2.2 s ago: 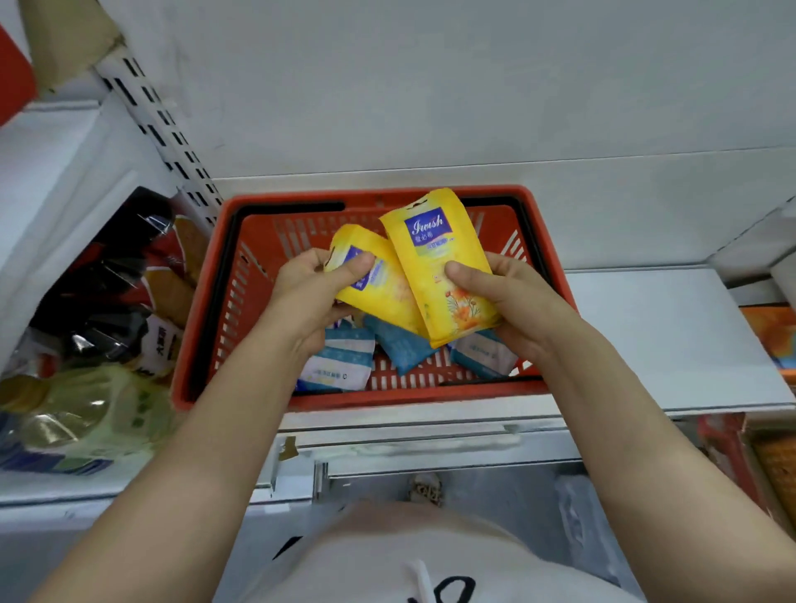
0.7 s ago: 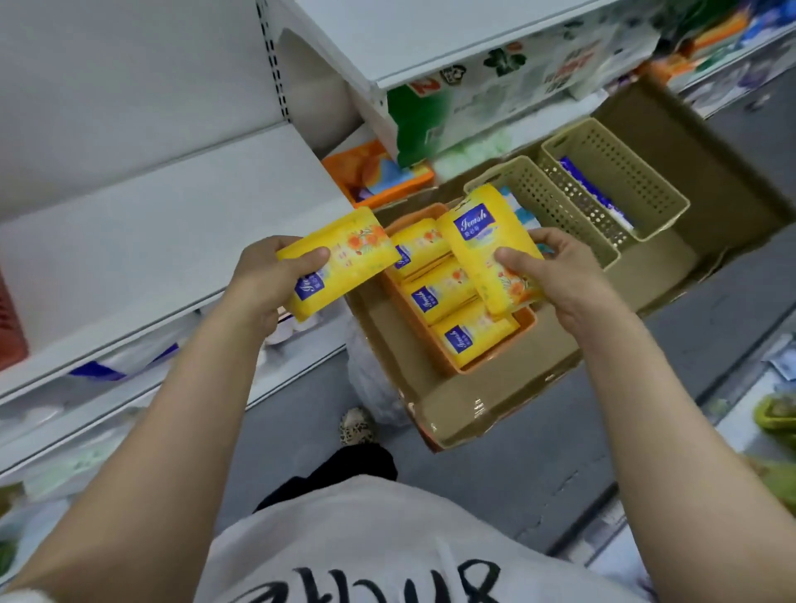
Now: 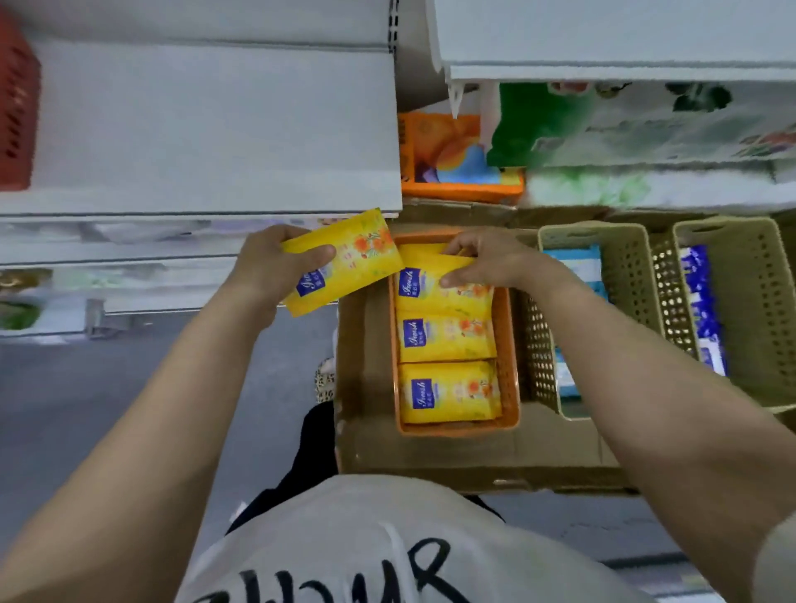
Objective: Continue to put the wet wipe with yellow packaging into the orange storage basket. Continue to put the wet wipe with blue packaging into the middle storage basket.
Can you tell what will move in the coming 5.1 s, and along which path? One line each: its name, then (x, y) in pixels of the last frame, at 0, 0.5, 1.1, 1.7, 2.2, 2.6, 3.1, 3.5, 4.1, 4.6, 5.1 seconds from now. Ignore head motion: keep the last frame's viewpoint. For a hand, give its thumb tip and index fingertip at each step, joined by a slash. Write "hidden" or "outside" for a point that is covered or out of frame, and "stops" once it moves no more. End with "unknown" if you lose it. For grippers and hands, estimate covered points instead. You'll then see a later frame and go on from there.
yellow wet wipe pack: (444, 283) (441, 269) stops
yellow wet wipe pack: (342, 261) (394, 308) (447, 333) (447, 333) (444, 332) stops
left hand: (332, 249)/(315, 237) (389, 294)/(373, 284) (441, 307)/(428, 285) (403, 329)/(392, 326) (406, 328)/(388, 323) (405, 326)/(389, 322) (271, 339)/(268, 320) outside outside outside outside
right hand: (439, 285)/(443, 257) (441, 274)/(447, 236) (446, 312)/(444, 297) (446, 315)/(450, 293) (441, 323)/(456, 291) (438, 323)/(467, 275) (396, 321)/(416, 293) outside outside outside outside

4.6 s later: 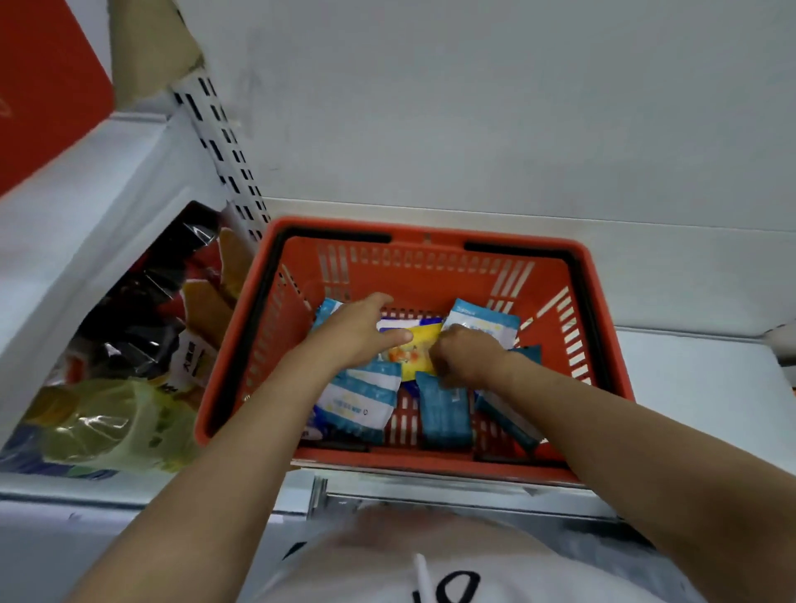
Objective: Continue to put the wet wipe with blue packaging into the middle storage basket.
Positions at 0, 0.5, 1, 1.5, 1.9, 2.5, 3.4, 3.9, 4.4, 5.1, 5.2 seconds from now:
blue wet wipe pack: (444, 405) (419, 336) (425, 301) (467, 318) (478, 323) (570, 324) outside outside outside outside outside
blue wet wipe pack: (356, 403) (356, 403) (356, 403) (352, 401) (355, 400) (444, 298) outside outside outside outside outside
left hand: (411, 333)/(389, 294) (419, 295)/(417, 308) (415, 306)/(398, 293) (375, 389)/(371, 375) (374, 406)/(365, 382) (445, 292)/(433, 275) outside outside outside outside outside
right hand: (442, 381)/(442, 363) (430, 338)/(435, 325) (435, 312)/(452, 302) (471, 314)/(469, 319) (472, 325)/(511, 293) (573, 336)/(624, 320) unknown

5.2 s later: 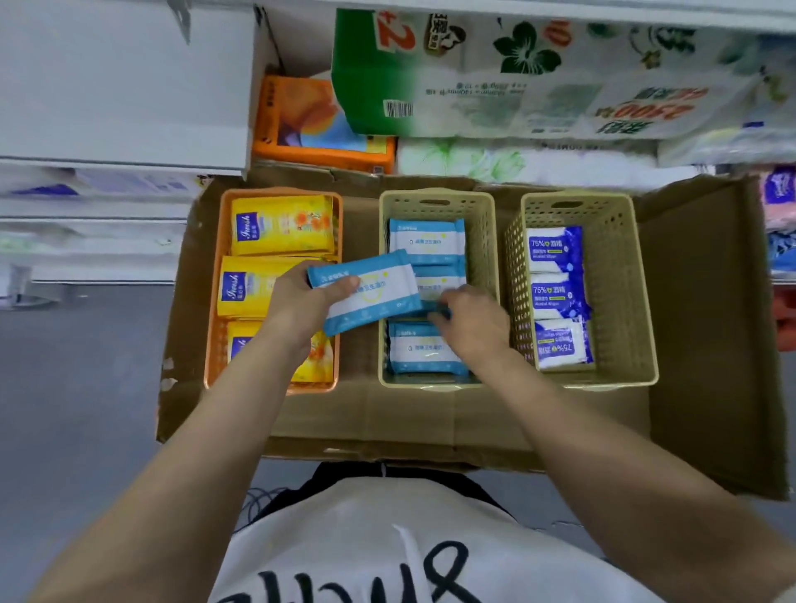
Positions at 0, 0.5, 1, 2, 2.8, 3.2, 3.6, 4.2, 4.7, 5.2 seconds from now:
blue wet wipe pack: (366, 291) (442, 225) (420, 240) stops
left hand: (359, 279)/(340, 271) (392, 253)/(371, 232) (387, 269)/(378, 246) (387, 268)/(375, 247) outside outside outside outside outside outside
right hand: (436, 306)/(444, 299) (454, 214)/(459, 203) (429, 234)/(433, 213) (425, 241)/(432, 217) (104, 341)/(114, 284) outside outside outside outside outside

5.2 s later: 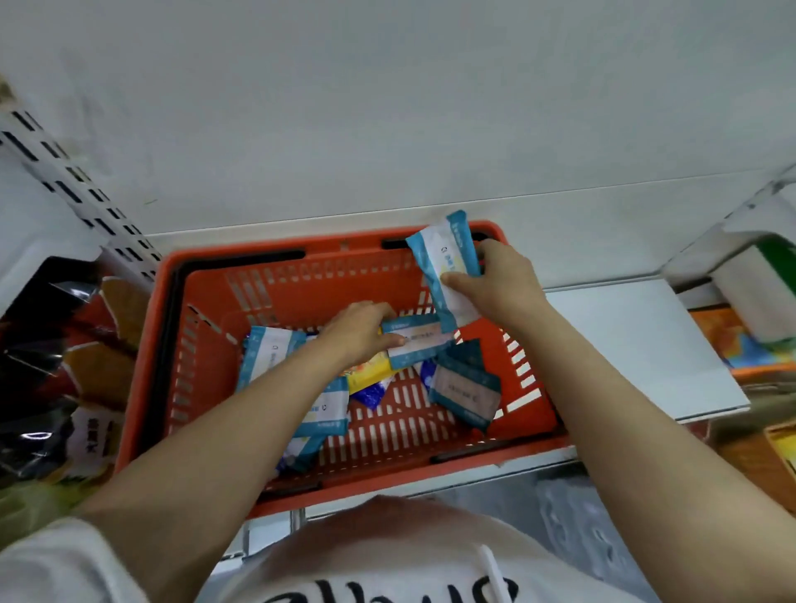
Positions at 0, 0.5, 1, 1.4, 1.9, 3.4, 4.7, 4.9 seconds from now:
blue wet wipe pack: (445, 267) (477, 304) (473, 341) (739, 510) outside outside outside outside
blue wet wipe pack: (417, 338) (420, 338) (406, 331) (635, 470) outside outside outside outside
left hand: (404, 339)/(393, 314) (400, 329)/(398, 303) (388, 306)/(385, 301) (600, 415)/(647, 401) outside outside outside outside
right hand: (443, 273)/(459, 258) (470, 299)/(489, 301) (466, 336)/(482, 338) (733, 497)/(728, 488) outside outside outside outside

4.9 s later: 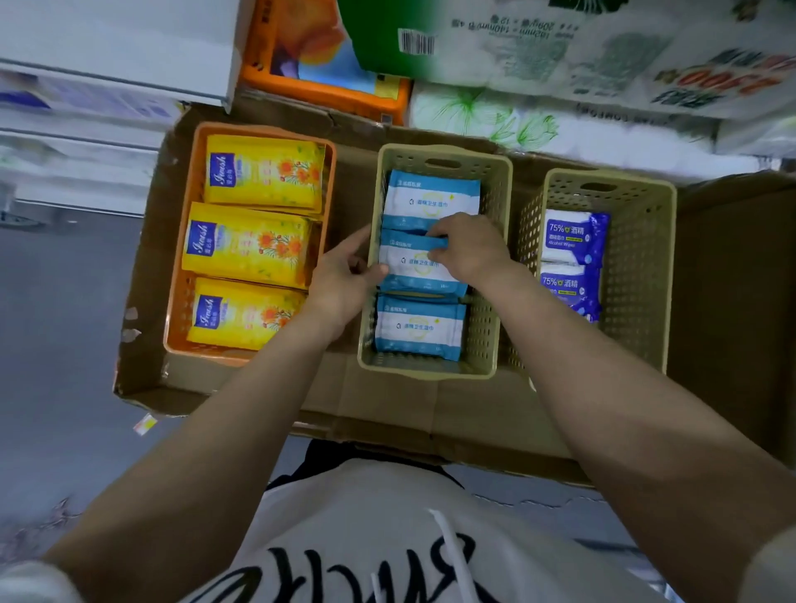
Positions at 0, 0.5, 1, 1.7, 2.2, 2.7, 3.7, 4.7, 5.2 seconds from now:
blue wet wipe pack: (422, 262) (418, 263) (415, 264) (407, 269) stops
left hand: (384, 263)/(371, 220) (384, 264)/(374, 219) (383, 259)/(371, 219) (121, 359)/(91, 301) outside outside outside outside outside
right hand: (430, 250)/(430, 230) (440, 237)/(429, 226) (437, 247)/(441, 225) (358, 274)/(357, 210) outside outside outside outside outside

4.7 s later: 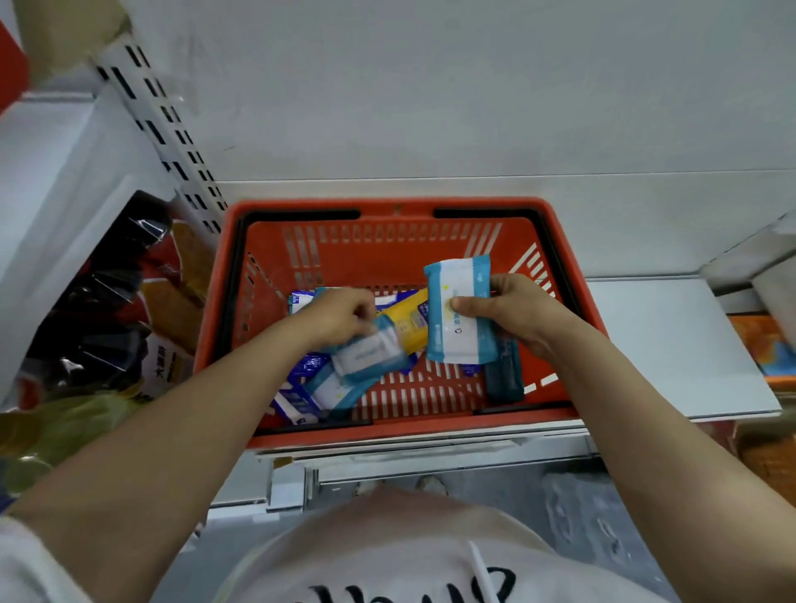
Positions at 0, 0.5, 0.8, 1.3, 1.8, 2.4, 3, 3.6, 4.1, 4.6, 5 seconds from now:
blue wet wipe pack: (460, 310) (470, 277) (504, 287) outside outside outside outside outside stops
blue wet wipe pack: (369, 352) (386, 270) (426, 269) outside outside outside outside outside outside outside outside
left hand: (369, 329)/(366, 325) (376, 270)/(361, 219) (412, 273)/(413, 251) (762, 434)/(730, 384) outside outside outside outside outside outside outside
right hand: (449, 306)/(454, 295) (488, 257)/(509, 255) (522, 283)/(535, 276) outside outside outside outside outside outside outside outside

